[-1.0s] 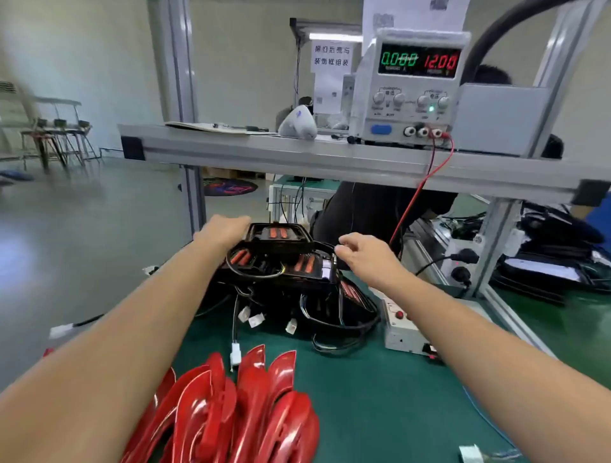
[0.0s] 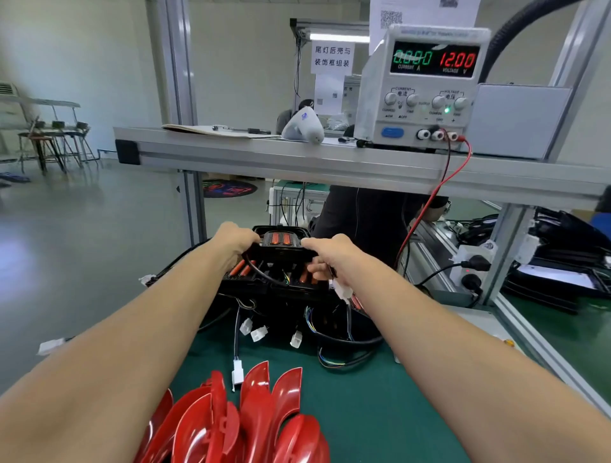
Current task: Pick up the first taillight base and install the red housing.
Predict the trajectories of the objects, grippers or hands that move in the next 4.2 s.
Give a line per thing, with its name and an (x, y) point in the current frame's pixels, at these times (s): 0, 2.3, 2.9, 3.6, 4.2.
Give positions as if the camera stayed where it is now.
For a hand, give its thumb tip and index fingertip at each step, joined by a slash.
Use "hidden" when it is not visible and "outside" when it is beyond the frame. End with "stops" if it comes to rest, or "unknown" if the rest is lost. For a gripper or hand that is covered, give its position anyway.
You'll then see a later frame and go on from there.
black taillight base with cable: (280, 248) hidden (431, 459) outside outside
curved red housing piece: hidden outside outside (456, 404) (430, 410)

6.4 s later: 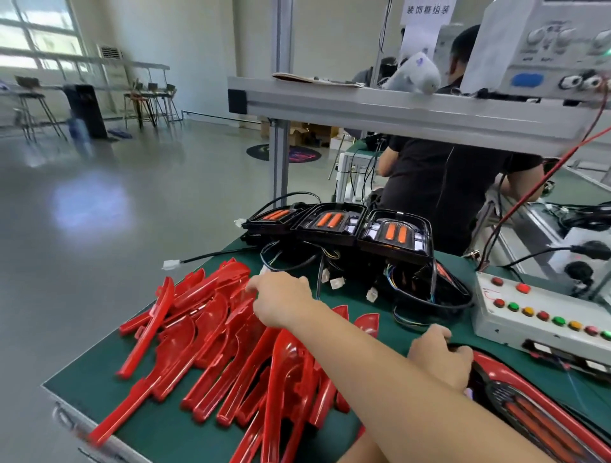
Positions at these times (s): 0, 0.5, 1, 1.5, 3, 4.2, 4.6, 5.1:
black taillight base with cable: hidden hidden (534, 426) (534, 426) (525, 413) (541, 411) (555, 408) (577, 409)
curved red housing piece: hidden hidden (533, 397) (533, 397) (526, 388) (539, 381) (547, 369) (570, 372)
curved red housing piece: (229, 368) (237, 353) (432, 260) (530, 299) (482, 395) (476, 392) (492, 397) (509, 400)
right hand: (263, 300)/(248, 293) (269, 290)/(262, 287) (468, 212)/(452, 203) (533, 250)/(519, 247) (522, 433)/(501, 377) outside/(518, 444) outside outside/(532, 451)

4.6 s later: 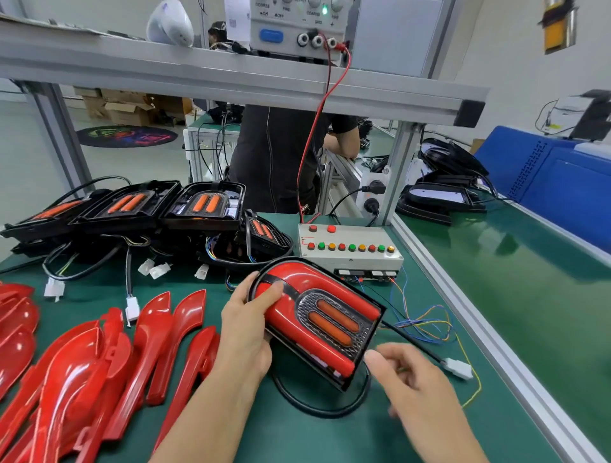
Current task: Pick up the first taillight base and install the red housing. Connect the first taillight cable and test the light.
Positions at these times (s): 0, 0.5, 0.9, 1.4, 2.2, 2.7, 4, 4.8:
black taillight base with cable: (322, 320) (325, 315) (328, 319) (331, 321) (329, 324) (326, 294) (568, 182) (541, 304)
curved red housing piece: (334, 289) (341, 286) (345, 289) (353, 299) (351, 300) (353, 271) (570, 164) (567, 300)
curved red housing piece: (294, 329) (298, 327) (299, 330) (297, 327) (295, 331) (293, 299) (541, 165) (519, 286)
white test connector with colored wires: hidden hidden hidden hidden hidden hidden (371, 310) (354, 274)
left hand: (284, 283)/(264, 267) (293, 280)/(287, 268) (298, 280)/(291, 262) (292, 276)/(294, 267) (283, 274)/(289, 268) (298, 253)/(293, 233) (325, 322)/(329, 307) (336, 326)/(329, 298)
right hand: (360, 355)/(365, 348) (328, 391)/(320, 360) (322, 400)/(314, 375) (308, 401)/(306, 368) (298, 401)/(307, 374) (370, 321)/(365, 365) outside/(555, 152) (581, 275)/(548, 284)

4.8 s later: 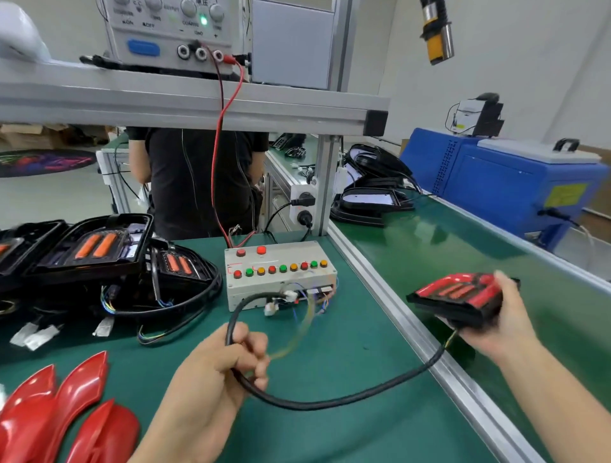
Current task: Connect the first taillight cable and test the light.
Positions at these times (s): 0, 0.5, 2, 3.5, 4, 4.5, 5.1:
black taillight base with cable: (463, 299) (475, 314) (416, 355) (421, 357) stops
curved red housing piece: (483, 291) (498, 314) (456, 351) (451, 357) stops
curved red housing piece: (442, 284) (456, 295) (395, 334) (402, 332) stops
white test connector with colored wires: (271, 308) (285, 317) (287, 251) (390, 367) (365, 331) (340, 297) (288, 285)
left hand: (254, 376)/(244, 343) (330, 406)/(336, 392) (280, 333)/(303, 311) (266, 303)/(260, 305) (284, 282)/(304, 265) (330, 294)/(346, 296) (268, 277)/(287, 250)
right hand: (490, 267)/(466, 278) (500, 306)/(539, 307) (420, 402)/(408, 384) (341, 374)/(324, 338) (319, 354)/(306, 337) (306, 373)/(298, 363) (346, 268)/(332, 270)

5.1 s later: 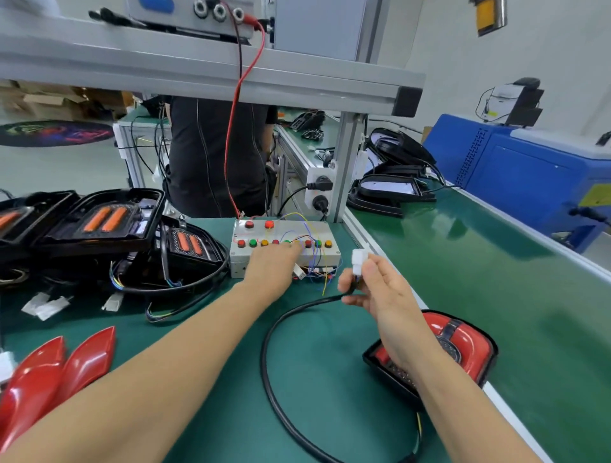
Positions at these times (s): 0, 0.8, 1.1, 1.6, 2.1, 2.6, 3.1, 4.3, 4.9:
black taillight base with cable: (439, 355) (439, 355) (439, 355) (395, 340) (428, 334) (428, 334) (428, 334) (386, 318) (390, 317)
curved red housing piece: (475, 353) (475, 353) (475, 353) (409, 361) (450, 340) (450, 340) (450, 340) (414, 313) (418, 311)
curved red housing piece: (432, 323) (432, 323) (432, 323) (381, 317) (413, 313) (413, 313) (413, 313) (358, 306) (363, 305)
white test connector with colored wires: (299, 272) (260, 263) (247, 248) (264, 303) (268, 284) (287, 294) (292, 301) (321, 359) (321, 359)
left hand: (278, 262)/(300, 235) (263, 269)/(276, 274) (257, 252)/(249, 261) (259, 293)/(253, 297) (262, 288)/(258, 292) (277, 289)/(284, 293) (282, 296)/(290, 306) (268, 265)/(267, 238) (260, 260)/(259, 239)
right hand: (363, 259)/(347, 261) (307, 266)/(307, 256) (309, 237)/(306, 237) (359, 200)/(349, 219) (315, 294)/(311, 298) (312, 282)/(313, 302) (304, 284)/(307, 306) (406, 303)/(389, 306) (403, 319)/(392, 301)

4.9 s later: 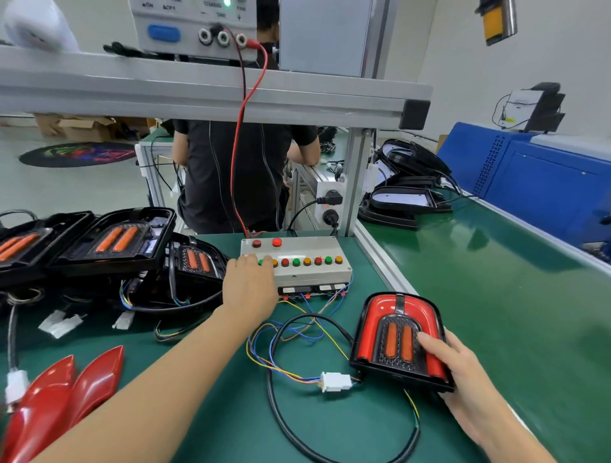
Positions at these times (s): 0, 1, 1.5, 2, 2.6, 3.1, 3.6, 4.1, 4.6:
curved red housing piece: (431, 334) (431, 329) (432, 329) (432, 327) (432, 326) (440, 327) stops
curved red housing piece: (373, 325) (376, 318) (377, 321) (375, 318) (373, 318) (380, 315) stops
left hand: (268, 277)/(267, 255) (240, 275)/(251, 260) (309, 274)/(307, 247) (342, 283)/(312, 247) (357, 291)/(324, 252) (351, 292)/(326, 254) (346, 293)/(326, 254) (345, 285)/(327, 253) (341, 274)/(328, 246)
right hand: (416, 342)/(404, 321) (434, 331)/(409, 317) (433, 332)/(407, 318) (430, 330)/(404, 316) (427, 328)/(403, 314) (448, 328)/(408, 320) (454, 328)/(416, 317) (453, 326)/(416, 316) (449, 320)/(411, 318)

